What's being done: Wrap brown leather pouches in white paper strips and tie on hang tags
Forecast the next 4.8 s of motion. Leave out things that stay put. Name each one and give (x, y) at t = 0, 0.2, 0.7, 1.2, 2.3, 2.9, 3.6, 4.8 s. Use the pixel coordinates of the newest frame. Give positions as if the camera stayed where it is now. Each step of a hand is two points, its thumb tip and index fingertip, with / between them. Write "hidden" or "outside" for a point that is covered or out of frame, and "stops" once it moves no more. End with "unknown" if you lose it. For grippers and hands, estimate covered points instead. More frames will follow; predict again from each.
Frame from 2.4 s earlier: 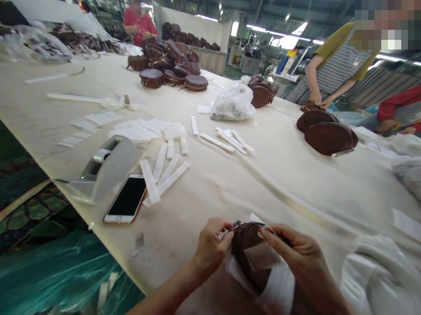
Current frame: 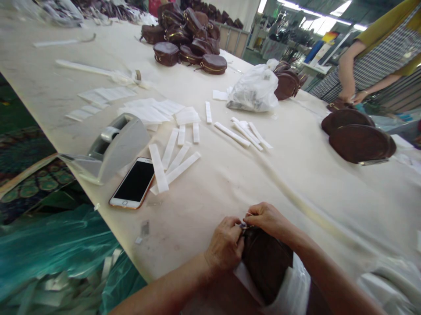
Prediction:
brown leather pouch with white wrapping: (270, 264) (271, 265) (269, 268) (268, 269) (279, 259) (271, 264) (271, 266) (318, 284)
hang tag with string: hidden hidden (233, 235) (233, 236) (238, 237) (242, 236) (236, 236) hidden
left hand: (241, 238)/(246, 238) (238, 233)/(244, 236) (225, 215)/(224, 221) (225, 215)/(224, 221) (245, 226)/(244, 231) (244, 226)/(241, 225) (239, 221)/(242, 211) (243, 227)/(243, 222)
right hand: (248, 220)/(251, 228) (247, 220)/(251, 229) (241, 224)/(235, 227) (244, 226)/(238, 231) (245, 223)/(238, 222) (255, 230)/(245, 227) (256, 223)/(251, 228) (241, 230)/(242, 236)

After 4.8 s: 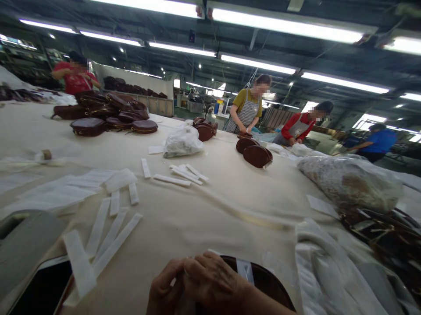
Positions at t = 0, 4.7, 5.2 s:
brown leather pouch: (247, 145) (254, 169) (242, 187)
right hand: (188, 279)/(190, 285) (265, 175)/(268, 170) (260, 184)/(254, 178)

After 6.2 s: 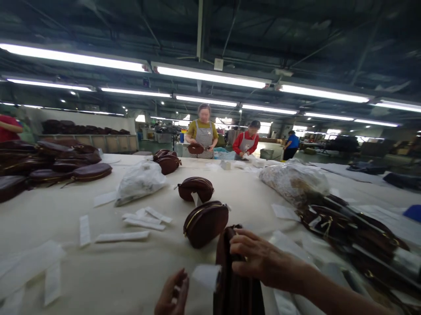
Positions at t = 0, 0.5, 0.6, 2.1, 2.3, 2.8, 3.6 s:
brown leather pouch: (237, 273) outside outside hidden hidden outside outside
white paper strip: (32, 265) (32, 265) (32, 265) (32, 265) outside outside outside
left hand: (186, 282)/(184, 272) outside outside outside outside outside outside
right hand: (239, 267)/(236, 273) outside outside unknown

